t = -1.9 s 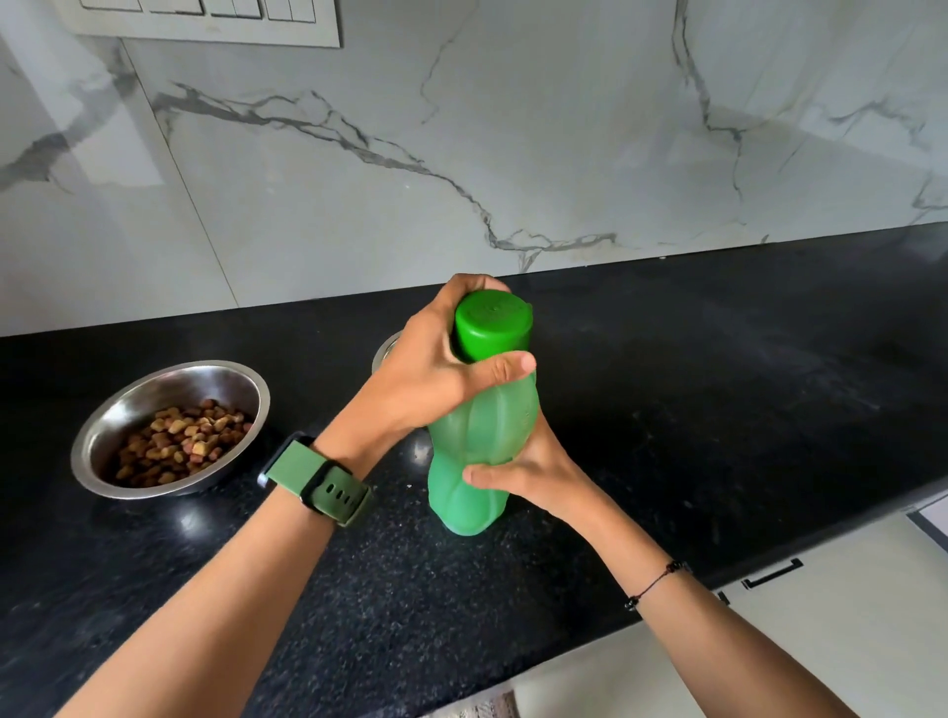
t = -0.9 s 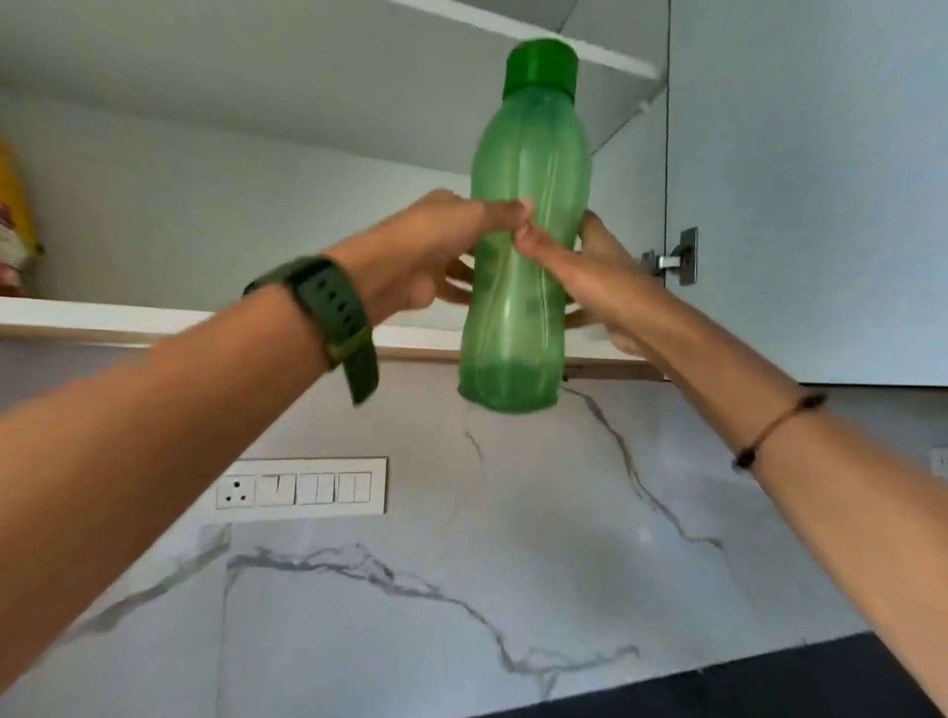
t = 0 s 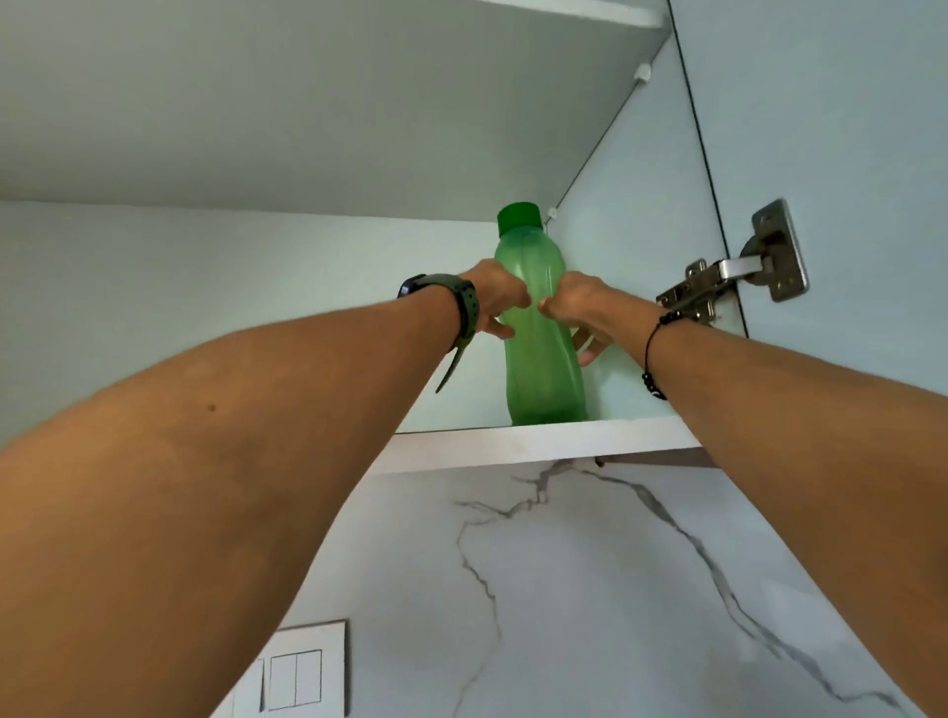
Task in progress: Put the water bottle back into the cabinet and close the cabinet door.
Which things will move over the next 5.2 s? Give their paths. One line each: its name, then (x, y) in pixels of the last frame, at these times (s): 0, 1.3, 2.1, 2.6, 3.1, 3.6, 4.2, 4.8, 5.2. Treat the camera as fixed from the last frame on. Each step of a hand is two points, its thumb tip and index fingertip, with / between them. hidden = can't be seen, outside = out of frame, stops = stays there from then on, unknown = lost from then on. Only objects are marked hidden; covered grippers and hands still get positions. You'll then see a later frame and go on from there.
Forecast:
brown cabinet door with instruction sheet: (844, 163) (844, 163) (844, 163) (844, 163) (844, 163) (844, 163) (844, 163) (844, 163) outside

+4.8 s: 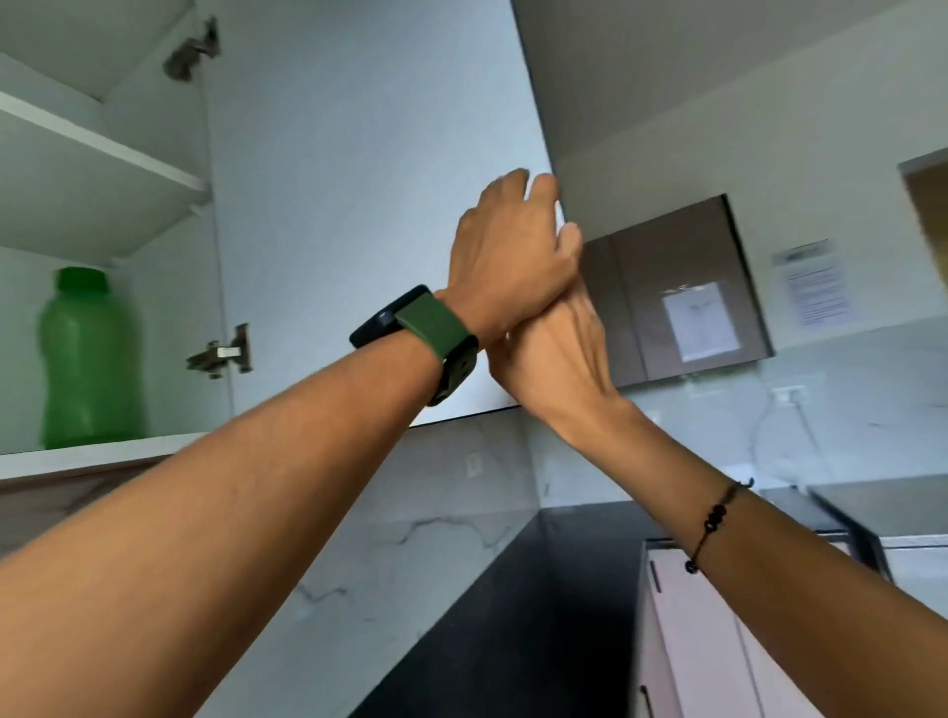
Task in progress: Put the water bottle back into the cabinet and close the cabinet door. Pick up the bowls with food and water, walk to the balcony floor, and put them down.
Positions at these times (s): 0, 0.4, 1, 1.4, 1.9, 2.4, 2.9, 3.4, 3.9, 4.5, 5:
brown cabinet door with instruction sheet: (370, 200) (373, 195) (216, 111) outside outside outside outside hidden hidden hidden hidden
left hand: (563, 214)/(547, 187) (610, 281)/(589, 292) (318, 137)/(278, 214) outside outside outside outside unknown
right hand: (505, 306)/(501, 272) (560, 348)/(563, 349) (236, 362)/(291, 237) outside outside outside outside outside outside outside outside

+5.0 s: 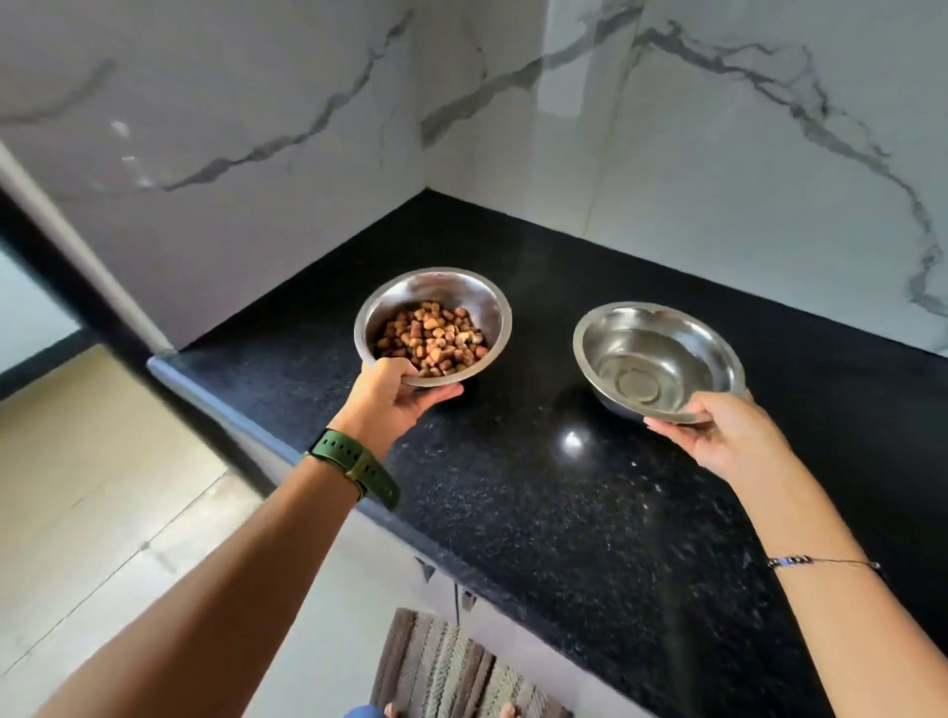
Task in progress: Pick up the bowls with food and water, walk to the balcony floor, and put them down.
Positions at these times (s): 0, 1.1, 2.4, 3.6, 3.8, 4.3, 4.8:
steel bowl of pet food: (432, 327) outside outside outside outside outside outside
steel bowl of water: (658, 364) outside outside outside outside (33, 439) (43, 443)
left hand: (421, 376)/(407, 345) outside outside outside outside outside (26, 544)/(8, 553)
right hand: (674, 412)/(695, 366) outside outside outside outside (58, 446)/(53, 433) (65, 450)/(63, 439)

